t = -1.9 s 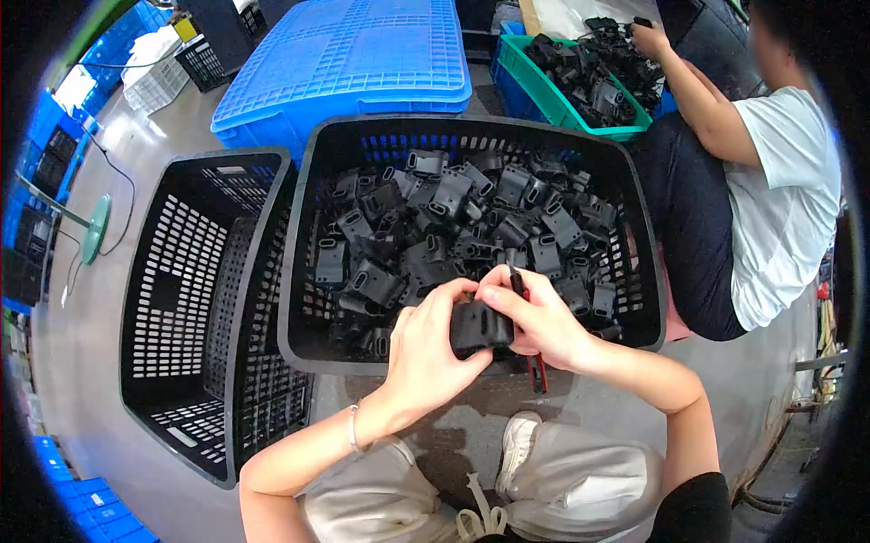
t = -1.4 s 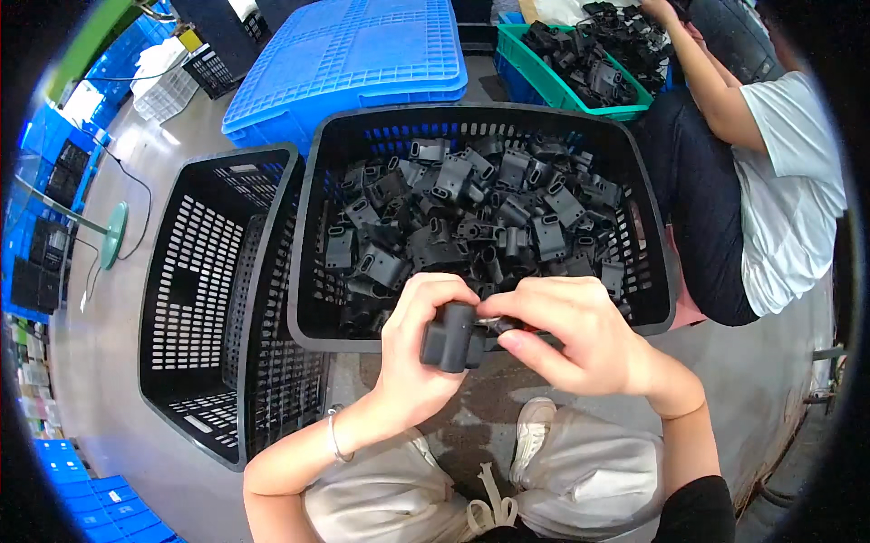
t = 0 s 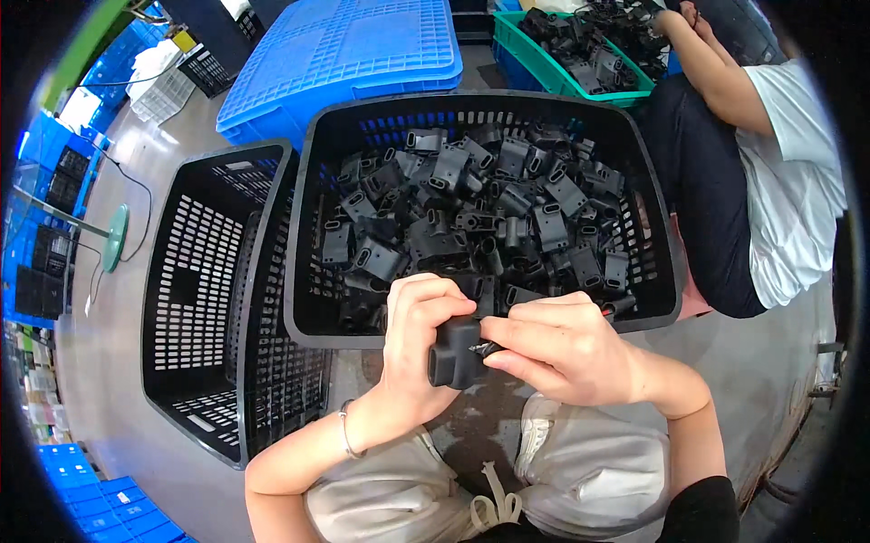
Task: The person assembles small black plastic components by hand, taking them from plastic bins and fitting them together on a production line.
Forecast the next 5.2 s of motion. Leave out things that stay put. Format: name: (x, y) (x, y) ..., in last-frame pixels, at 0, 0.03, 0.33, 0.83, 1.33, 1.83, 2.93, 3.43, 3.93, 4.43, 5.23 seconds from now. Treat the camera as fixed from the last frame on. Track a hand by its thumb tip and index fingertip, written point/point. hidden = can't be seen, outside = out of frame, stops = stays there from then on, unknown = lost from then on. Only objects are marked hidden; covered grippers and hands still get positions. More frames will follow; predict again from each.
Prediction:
black plastic component: (457, 352) (457, 352) (459, 355) (463, 344) (474, 330) (479, 326) (468, 313) (467, 316) (464, 324) stops
red and black trimming knife: (489, 349) (489, 349) (494, 355) (498, 335) (519, 326) (528, 312) (500, 322) (499, 325) (499, 329) stops
left hand: (478, 346)/(464, 305) (479, 346)/(465, 305) (479, 347)/(467, 307) (476, 341)/(468, 299) (485, 359)/(472, 285) (516, 355)/(482, 305) (497, 343)/(443, 276) (504, 357)/(439, 275) (513, 368)/(436, 285) (509, 364)/(430, 281) (506, 369)/(430, 281)
right hand: (489, 363)/(486, 336) (488, 362)/(487, 337) (494, 370)/(490, 343) (491, 349)/(487, 325) (502, 337)/(466, 288) (516, 320)/(526, 313) (497, 342)/(503, 311) (493, 344)/(502, 316) (493, 347)/(502, 320) stops

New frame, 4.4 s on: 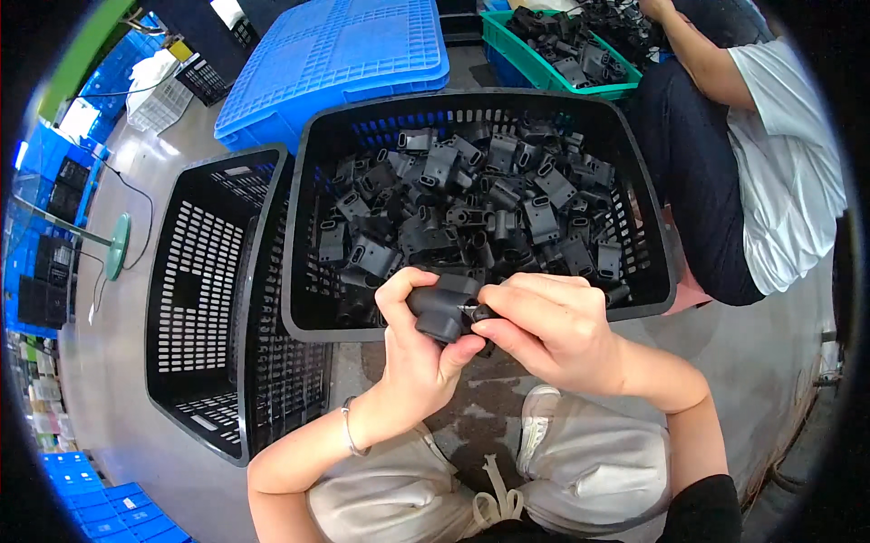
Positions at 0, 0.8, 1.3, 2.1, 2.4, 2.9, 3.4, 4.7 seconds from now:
black plastic component: hidden hidden hidden hidden hidden (567, 57) (483, 44) (426, 144)
red and black trimming knife: (481, 312) (482, 317) (487, 319) (514, 274) (520, 264) (613, 99) hidden (486, 122)
left hand: (494, 348)/(416, 269) (491, 353)/(416, 269) (497, 368)/(424, 283) (484, 285)/(481, 269) (460, 299)/(449, 292) (473, 420)/(487, 402) (389, 175)/(373, 106) (378, 112)/(413, 112)
right hand: (476, 330)/(481, 300) (478, 334)/(481, 300) (475, 328)/(484, 304) (494, 273)/(517, 284) (516, 273)/(531, 271) (569, 84)/(557, 65) (489, 56)/(486, 35) (431, 177)/(443, 71)

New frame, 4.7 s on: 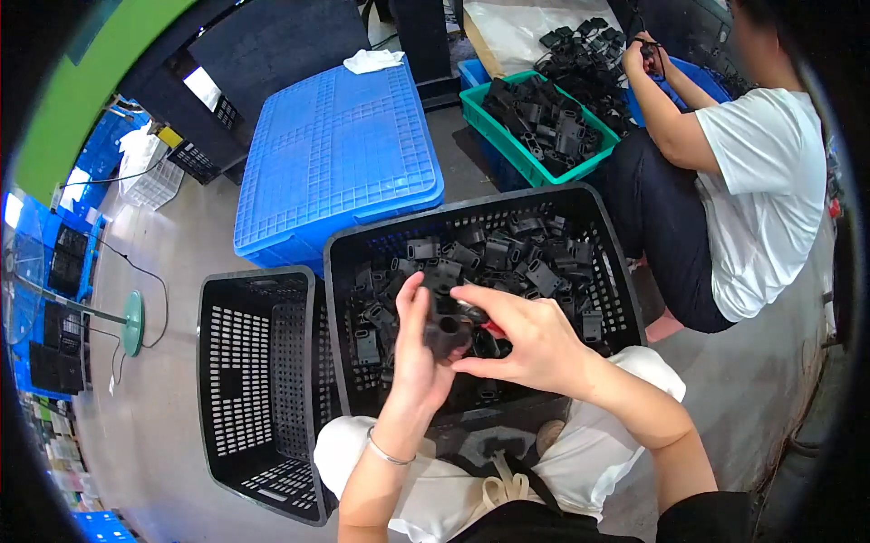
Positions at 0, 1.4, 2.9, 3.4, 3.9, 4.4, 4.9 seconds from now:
red and black trimming knife: (489, 326) (486, 342) (489, 350) (490, 350) (486, 343) (519, 309) (487, 333)
left hand: (406, 293)/(429, 278) (481, 335)/(460, 305) (481, 335)/(460, 308) (479, 336)/(460, 307) (476, 330)/(453, 308) (474, 350)/(458, 286) (454, 357)/(454, 293)
right hand: (458, 364)/(457, 289) (487, 352)/(489, 332) (494, 361)/(491, 339) (490, 363)/(492, 341) (482, 355)/(490, 337) (502, 317)/(503, 295) (485, 343)/(491, 310)

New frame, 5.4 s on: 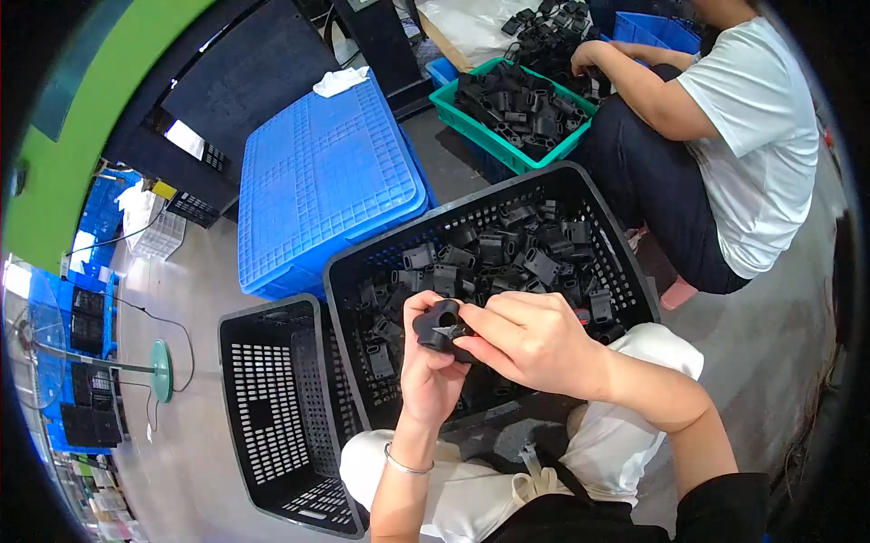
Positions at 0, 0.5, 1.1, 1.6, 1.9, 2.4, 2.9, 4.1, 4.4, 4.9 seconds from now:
black plastic component: hidden hidden hidden hidden hidden (486, 103) (464, 259) (458, 338) (476, 328) (439, 324)
red and black trimming knife: (465, 331) (469, 308) (477, 295) (482, 287) hidden hidden hidden (507, 315) (520, 308) (504, 311)
left hand: (442, 360)/(432, 298) (448, 354)/(435, 296) (438, 350)/(420, 297) (447, 315)/(451, 306) (478, 370)/(475, 363) (505, 375)/(485, 362) (449, 281)/(447, 267) (430, 303)/(432, 284) (457, 332)/(466, 282) (463, 333)/(433, 302)
right hand: (464, 346)/(465, 313) (470, 322)/(471, 300) (453, 332)/(454, 304) (459, 297)/(470, 278) (489, 180)/(485, 175) (492, 116)/(478, 105) (476, 271)/(453, 243) (474, 360)/(463, 282) (475, 337)/(467, 308) (491, 323)/(503, 297)

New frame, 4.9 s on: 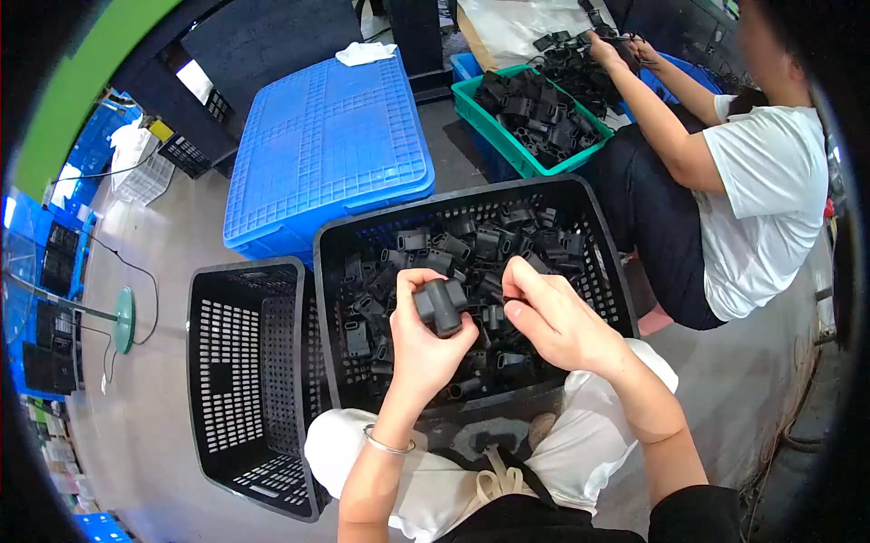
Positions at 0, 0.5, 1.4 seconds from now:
black plastic component: (440, 305) (458, 318) (467, 329)
red and black trimming knife: (514, 300) (488, 331) (495, 338)
left hand: (462, 319)/(439, 282) (481, 328)/(454, 290) (488, 331)/(461, 302)
right hand: (499, 311)/(515, 287) (488, 343)/(492, 322) (492, 352)/(497, 330)

